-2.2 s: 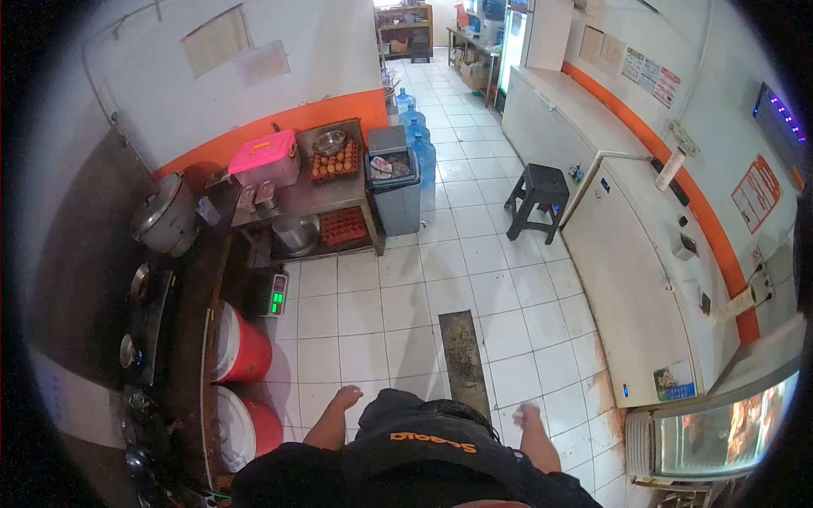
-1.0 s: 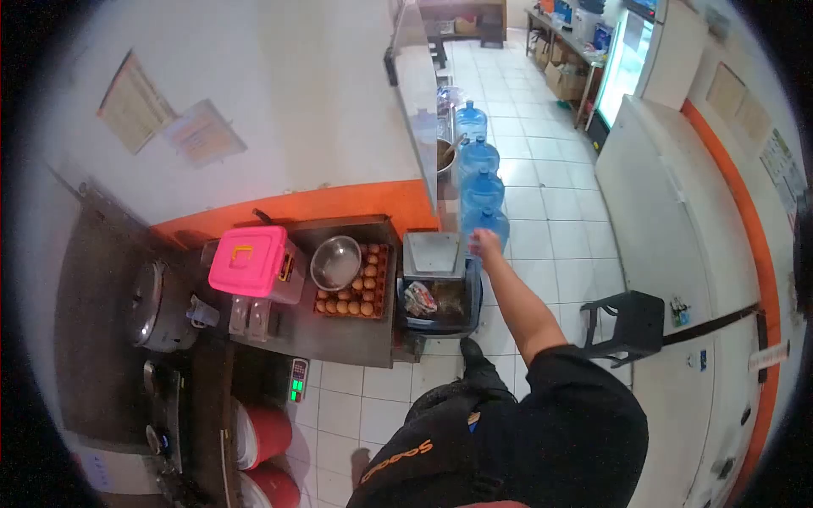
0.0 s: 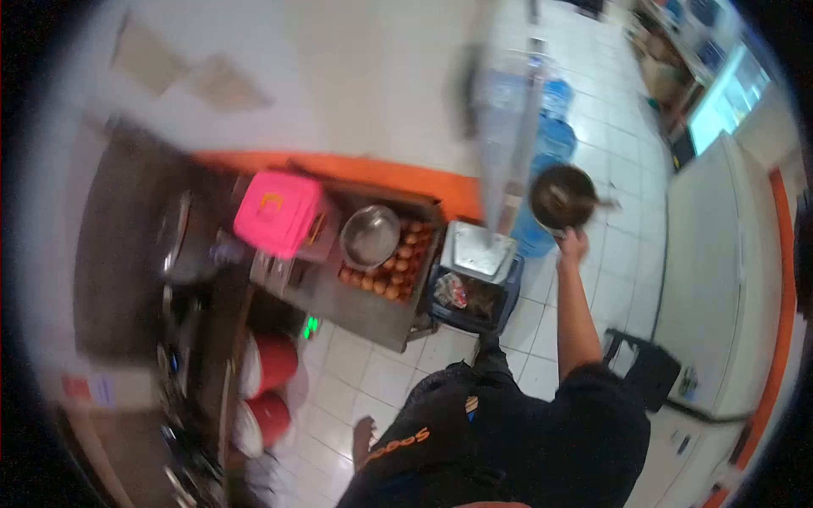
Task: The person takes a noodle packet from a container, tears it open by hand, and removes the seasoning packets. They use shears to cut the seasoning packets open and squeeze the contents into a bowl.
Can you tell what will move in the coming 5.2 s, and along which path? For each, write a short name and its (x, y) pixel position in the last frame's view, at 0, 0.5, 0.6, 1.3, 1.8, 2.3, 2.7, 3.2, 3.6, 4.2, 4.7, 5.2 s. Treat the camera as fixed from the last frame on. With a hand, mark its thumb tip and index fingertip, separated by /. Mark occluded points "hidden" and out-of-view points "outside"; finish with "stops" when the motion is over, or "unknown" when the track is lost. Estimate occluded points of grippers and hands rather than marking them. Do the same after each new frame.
steel bowl with spoon: (563, 198) (393, 369) (369, 376) (225, 382) (216, 363) (213, 357) stops
pink container lid with yellow handle: (277, 212) (277, 212) (277, 212) (277, 212) (277, 212) (277, 212) (274, 208) (263, 188) (259, 181) (257, 183) (260, 187) (278, 206)
instant noodle packet: hidden hidden hidden hidden hidden hidden hidden hidden hidden hidden (245, 224) (204, 278)
left hand: (372, 418)/(374, 414) (332, 436)/(334, 434) (325, 433)/(328, 430) (245, 396)/(249, 394) (227, 374)/(232, 372) (224, 366)/(227, 364) (218, 352)/(223, 352) (221, 272)/(227, 271) (287, 217)/(291, 215) (314, 189)/(314, 183) (235, 224)/(243, 216) (197, 280)/(204, 275)
right hand: (567, 227)/(568, 222) (435, 375)/(439, 369) (412, 378)/(415, 371) (249, 380)/(254, 380) (244, 341)/(248, 338) (230, 308)/(239, 303) (269, 248)/(269, 238) (252, 209)/(252, 194) (247, 197)/(249, 182) (243, 197)/(247, 182) (244, 206)/(248, 191) (267, 244)/(265, 231)

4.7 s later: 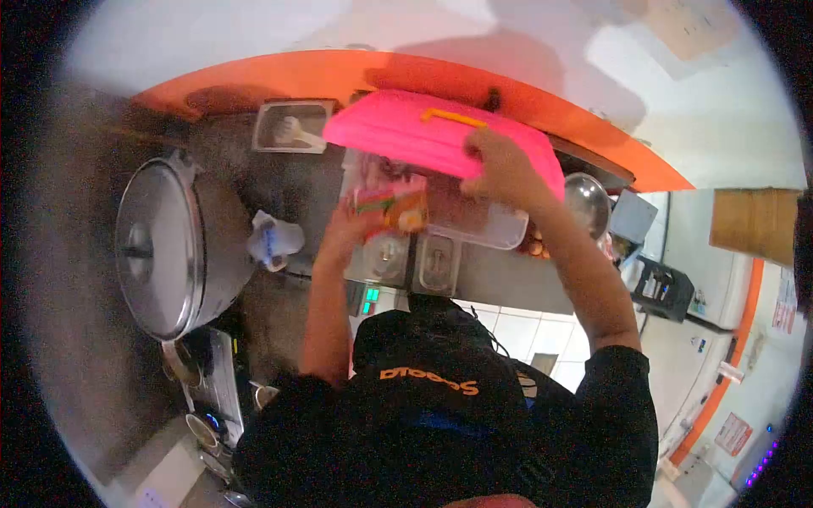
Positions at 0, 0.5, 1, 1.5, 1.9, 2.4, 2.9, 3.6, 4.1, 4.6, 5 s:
pink container lid with yellow handle: (445, 138) (437, 169) stops
instant noodle packet: hidden hidden hidden (333, 487) (353, 500) (344, 499) (320, 497) (389, 455) (391, 499) outside outside
instant noodle packet: (391, 207) (322, 334) (305, 434) (324, 465) (325, 468) (297, 423) (288, 432) stops
left hand: (380, 214)/(368, 190) (313, 346)/(309, 326) (302, 444)/(294, 426) (328, 492)/(327, 481) (360, 505)/(361, 503) (350, 506)/(353, 506) (320, 504)/(318, 502) (386, 465)/(379, 460) (383, 504)/(386, 497) outside outside
right hand: (467, 185)/(469, 153) (447, 237)/(448, 218) (371, 281)/(376, 270) (321, 470)/(311, 459) (319, 472)/(314, 466) (293, 427)/(292, 414) (314, 494)/(313, 493) (386, 463)/(385, 459) (391, 501)/(388, 497) outside outside

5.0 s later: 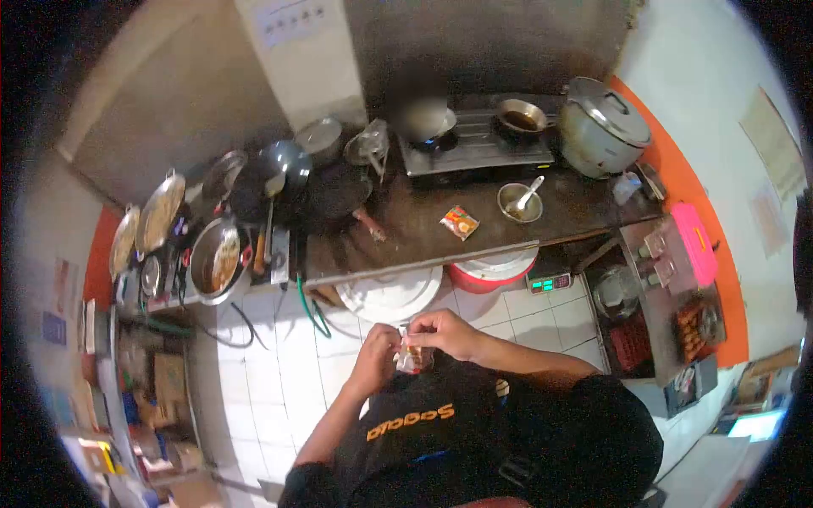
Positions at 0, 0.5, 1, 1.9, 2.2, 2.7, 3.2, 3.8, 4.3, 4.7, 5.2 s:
instant noodle packet: (412, 354) (411, 330) (408, 343) (396, 369) (395, 379) (391, 356) (366, 345) (378, 335) (383, 339) stops
left hand: (398, 350)/(397, 342) (406, 334)/(397, 327) (404, 342)/(396, 341) (391, 368)/(386, 368) (390, 383)/(387, 381) (377, 356)/(378, 355) (355, 339)/(354, 342) (373, 322)/(362, 314) (368, 313)/(363, 309) (364, 310)/(360, 310) (368, 309)/(369, 307)
right hand: (410, 342)/(410, 343) (414, 319)/(416, 321) (411, 330)/(418, 330) (398, 353)/(407, 352) (402, 366)/(413, 362) (396, 348)/(396, 333) (367, 329)/(373, 319) (379, 311)/(376, 306) (377, 308)/(376, 302) (379, 308)/(379, 304) (380, 309)/(383, 307)

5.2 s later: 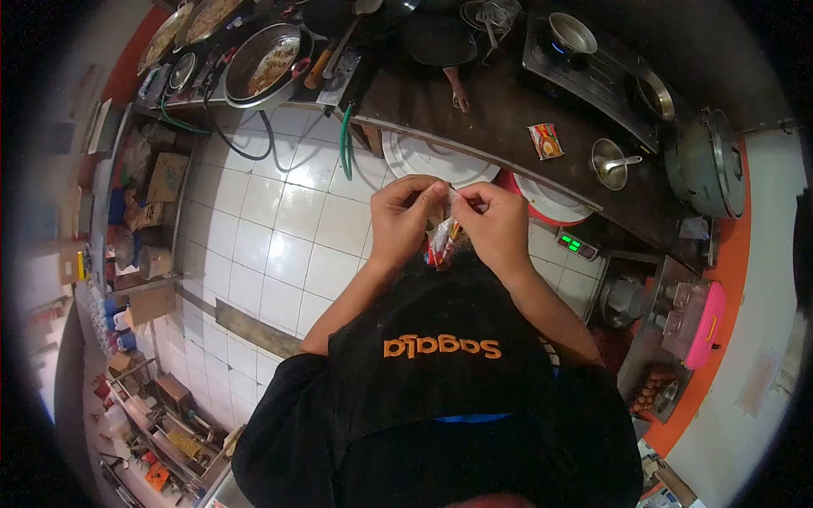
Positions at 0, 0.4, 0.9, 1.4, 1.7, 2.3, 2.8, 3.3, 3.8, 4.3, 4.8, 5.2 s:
instant noodle packet: (443, 239) (454, 219) (444, 233) (440, 258) (441, 249) (431, 276) (429, 280) (434, 282) (440, 288) (442, 289) (446, 286) (438, 275)
left hand: (441, 190)/(441, 187) (437, 220)/(448, 210) (438, 245)/(435, 237) (421, 281)/(416, 268) (413, 268)/(408, 264) (415, 250)/(423, 249) (411, 241)/(433, 248) (416, 253)/(430, 264) (416, 260)/(436, 259) (418, 266)/(441, 258) (418, 268)/(440, 260) (407, 260)/(440, 258)
right hand: (457, 200)/(459, 198) (472, 199)/(471, 195) (458, 240)/(454, 224) (461, 288)/(464, 280) (467, 281)/(466, 273) (451, 280)/(436, 263) (451, 289)/(440, 270) (462, 276)/(451, 265) (455, 278)/(450, 274) (463, 285)/(452, 277) (463, 273)/(457, 264) (475, 262)/(474, 257)

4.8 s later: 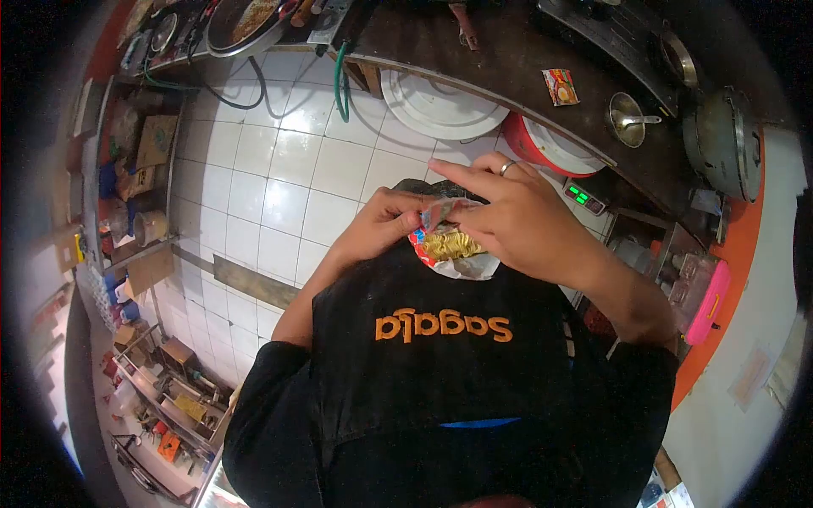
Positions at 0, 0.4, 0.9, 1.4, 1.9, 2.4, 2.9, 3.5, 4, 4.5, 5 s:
instant noodle packet: (452, 241) (442, 228) (492, 172) (527, 71) (507, 69) (505, 58) (553, 17) stops
instant noodle packet: (560, 86) (560, 86) (560, 86) (560, 86) (560, 86) (556, 85) (584, 57) (594, 22) (593, 15) (604, 10) (610, 24)
silver seasoning sachets: hidden (465, 226) (588, 99) (539, 80) (560, 65) (531, 39) stops
left hand: (419, 220)/(446, 210) (406, 212)/(445, 208) (448, 178)/(476, 163) (503, 74)/(500, 61) (488, 82)/(468, 77) (480, 78)/(463, 68) (565, 46)/(567, 43) (577, 18)/(581, 18) (585, 21)/(575, 10) (586, 9)/(586, 5) (584, 19)/(586, 13)
right hand: (473, 228)/(466, 217) (490, 217)/(490, 211) (603, 108)/(599, 100) (543, 81)/(540, 84) (559, 69)/(558, 71) (549, 96)/(569, 88) (568, 72)/(578, 66) (596, 37)/(596, 24) (593, 15)/(591, 14) (599, 15)/(597, 12) (604, 22)/(602, 22)

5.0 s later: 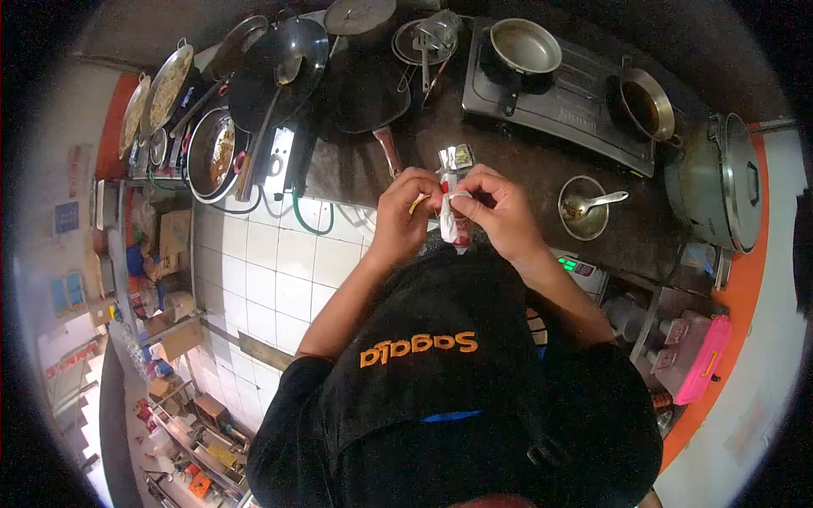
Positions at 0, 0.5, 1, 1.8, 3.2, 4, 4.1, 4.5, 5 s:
instant noodle packet: (452, 216) (438, 239) (414, 235) (436, 212) (410, 241) (434, 258) (436, 258) (442, 248) (447, 244)
left hand: (438, 199)/(436, 194) (432, 242)/(432, 236) (426, 217)/(423, 215) (428, 203)/(427, 205) (407, 202)/(409, 204) (424, 220)/(438, 219) (424, 222)/(441, 226) (434, 225)/(445, 229) (436, 228)/(450, 233)
right hand: (456, 202)/(458, 198) (467, 245)/(470, 244) (444, 225)/(457, 217) (456, 169)/(459, 166) (443, 230)/(432, 223) (461, 271)/(451, 250) (465, 272)/(456, 251) (472, 265)/(460, 248) (476, 266)/(470, 254)

